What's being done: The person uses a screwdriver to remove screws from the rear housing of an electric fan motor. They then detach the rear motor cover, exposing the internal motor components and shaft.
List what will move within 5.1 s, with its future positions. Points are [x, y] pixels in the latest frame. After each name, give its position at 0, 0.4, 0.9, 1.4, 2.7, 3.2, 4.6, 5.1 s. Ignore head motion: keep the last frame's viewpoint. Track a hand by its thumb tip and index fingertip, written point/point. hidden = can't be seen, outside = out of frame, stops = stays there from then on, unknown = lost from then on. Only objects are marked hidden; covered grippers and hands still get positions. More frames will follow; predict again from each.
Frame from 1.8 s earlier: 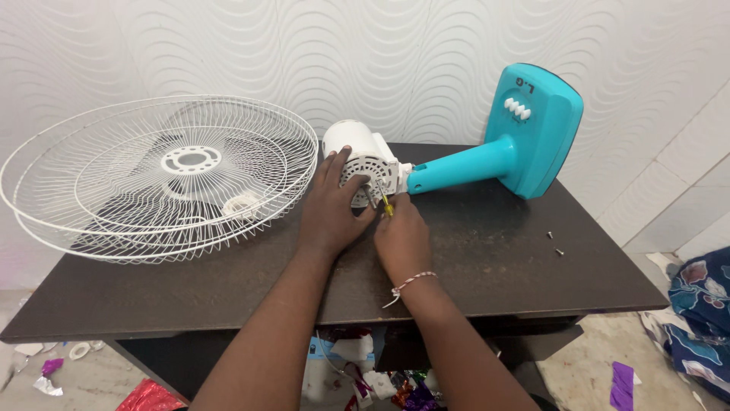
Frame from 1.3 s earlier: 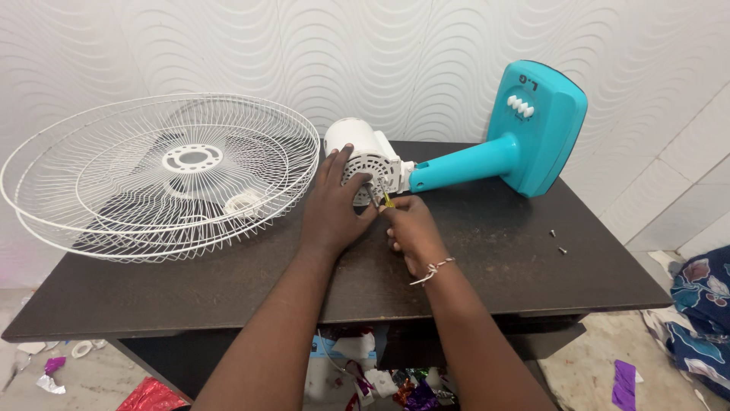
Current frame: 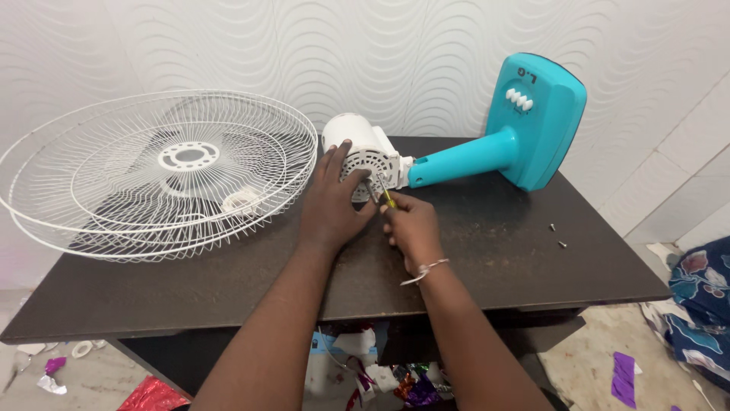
right hand: [384, 209]/[381, 197] [387, 202]/[377, 211] [393, 202]/[392, 184] [385, 201]/[375, 204] [397, 200]/[390, 181] [384, 208]/[377, 193] [396, 205]/[399, 196] [396, 204]/[401, 195]

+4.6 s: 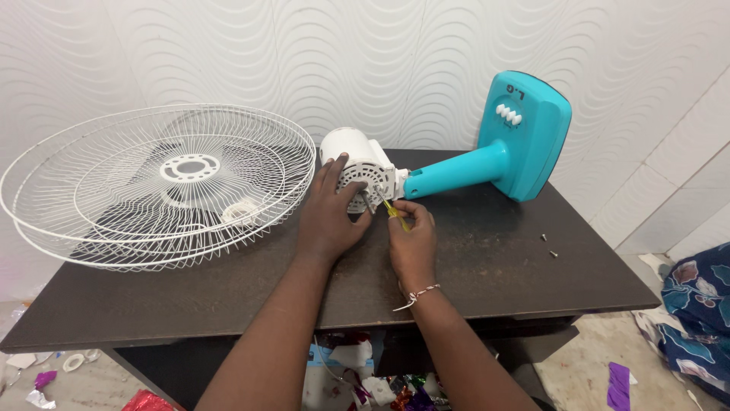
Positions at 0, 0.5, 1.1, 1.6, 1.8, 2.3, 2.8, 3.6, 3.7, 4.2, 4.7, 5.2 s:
yellow-handled screwdriver: [392, 211] [392, 211] [390, 214] [389, 216] [388, 215] [387, 213] [387, 215] [389, 212] [389, 208] [386, 226] [387, 209] [406, 208]
left hand: [369, 211]/[364, 187] [368, 211]/[363, 187] [369, 211]/[362, 186] [368, 210]/[363, 186] [368, 210]/[363, 186] [368, 214]/[362, 185] [368, 213]/[366, 165] [371, 214]/[364, 187] stops
right hand: [392, 216]/[396, 207] [393, 215]/[397, 206] [382, 218]/[389, 210] [388, 220]/[387, 200] [385, 222]/[387, 203] [389, 223]/[379, 221] [393, 212]/[379, 216] [397, 213]/[384, 212] [395, 210]/[383, 213] [387, 215]/[376, 217] [382, 218]/[389, 191] [397, 204]/[410, 201]

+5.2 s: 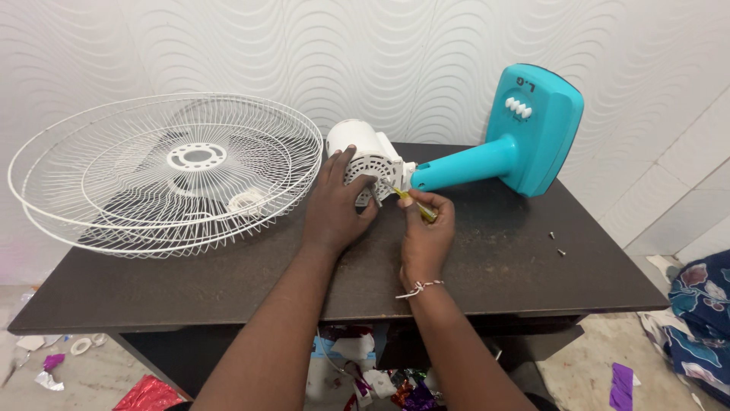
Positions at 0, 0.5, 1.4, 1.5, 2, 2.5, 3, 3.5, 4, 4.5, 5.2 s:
yellow-handled screwdriver: [413, 202] [397, 208] [401, 200] [400, 201] [395, 212] [403, 209] [394, 207] [409, 208] [408, 210] [404, 210] [400, 207]
right hand: [405, 199]/[418, 196] [387, 210]/[385, 204] [395, 196]/[397, 192] [401, 195]/[397, 192] [385, 215]/[382, 195] [388, 199]/[389, 190] [384, 209]/[384, 196] [393, 198]/[399, 202] [394, 197]/[392, 196] [391, 210]/[390, 199] [394, 213]/[387, 195]

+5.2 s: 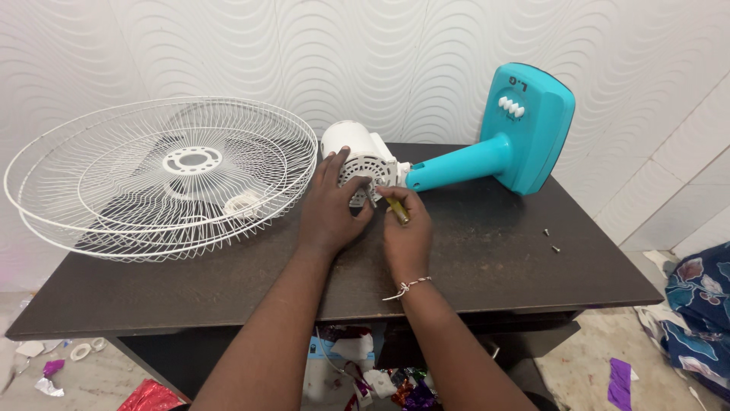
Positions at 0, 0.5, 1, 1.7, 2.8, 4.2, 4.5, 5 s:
yellow-handled screwdriver: [396, 207] [401, 203] [404, 205] [414, 199] [429, 207] [432, 208] [429, 208] [437, 209]
left hand: [368, 204]/[367, 180] [368, 204]/[365, 181] [369, 204]/[366, 182] [370, 209]/[369, 182] [387, 183]/[383, 176] [389, 173]/[387, 179] [386, 174]/[385, 177] [414, 185]/[415, 175]
right hand: [389, 213]/[383, 195] [390, 200]/[400, 195] [392, 204]/[394, 201] [401, 194]/[409, 188] [426, 198]/[432, 197] stops

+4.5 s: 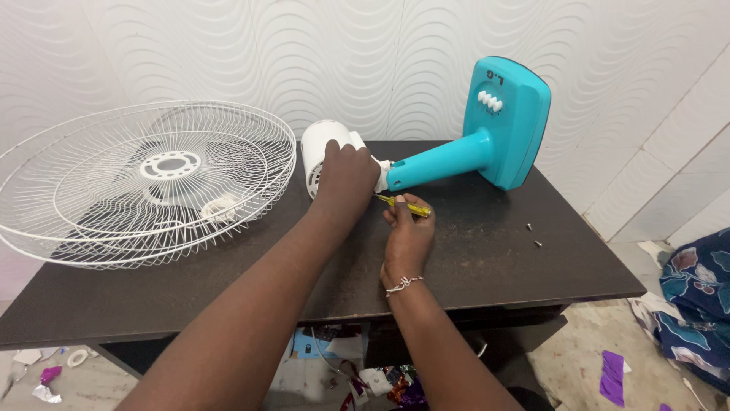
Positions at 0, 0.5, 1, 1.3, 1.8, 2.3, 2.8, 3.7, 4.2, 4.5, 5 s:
yellow-handled screwdriver: [407, 207] [415, 208] [428, 212] [423, 213] [409, 202] [414, 198] [411, 200] [413, 203] [413, 204] [413, 206] [409, 212]
left hand: [364, 174]/[362, 177] [388, 185]/[389, 174] [402, 220]/[405, 205] [405, 222]/[404, 208] [396, 218]/[395, 209] [397, 222]/[405, 205] [390, 220]/[402, 205] [391, 220]/[404, 208] [390, 222]/[402, 209] [391, 222]/[403, 210] [393, 231]/[405, 212]
right hand: [399, 199]/[403, 198] [404, 199]/[407, 199] [416, 198]/[412, 204] [412, 199]/[412, 205] [405, 212]/[390, 211] [409, 208]/[404, 206] [487, 204]/[492, 203] [537, 226]/[540, 222] [565, 218]/[560, 214] [578, 219]/[575, 215] [410, 238]/[406, 202]

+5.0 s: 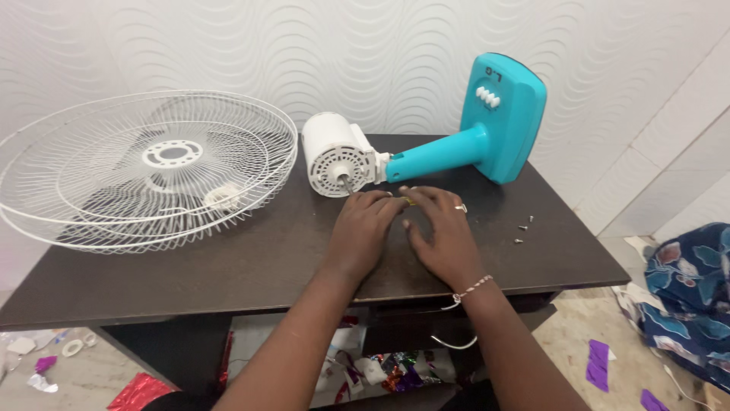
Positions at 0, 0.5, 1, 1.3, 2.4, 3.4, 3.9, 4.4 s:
yellow-handled screwdriver: [407, 201] [401, 199] [405, 206] [357, 207] [376, 202] [356, 197] [342, 198] [340, 196]
left hand: [392, 219]/[404, 201] [370, 223]/[380, 193] [328, 216]/[327, 213] [318, 212]/[305, 198] [345, 195]/[304, 146] [337, 186]/[304, 145] stops
right hand: [408, 227]/[405, 191] [411, 212]/[413, 198] [386, 195]/[381, 199] [336, 196]/[349, 183] [358, 182]/[357, 175] [348, 201]/[355, 189] [336, 208]/[344, 188] [334, 207]/[341, 186]

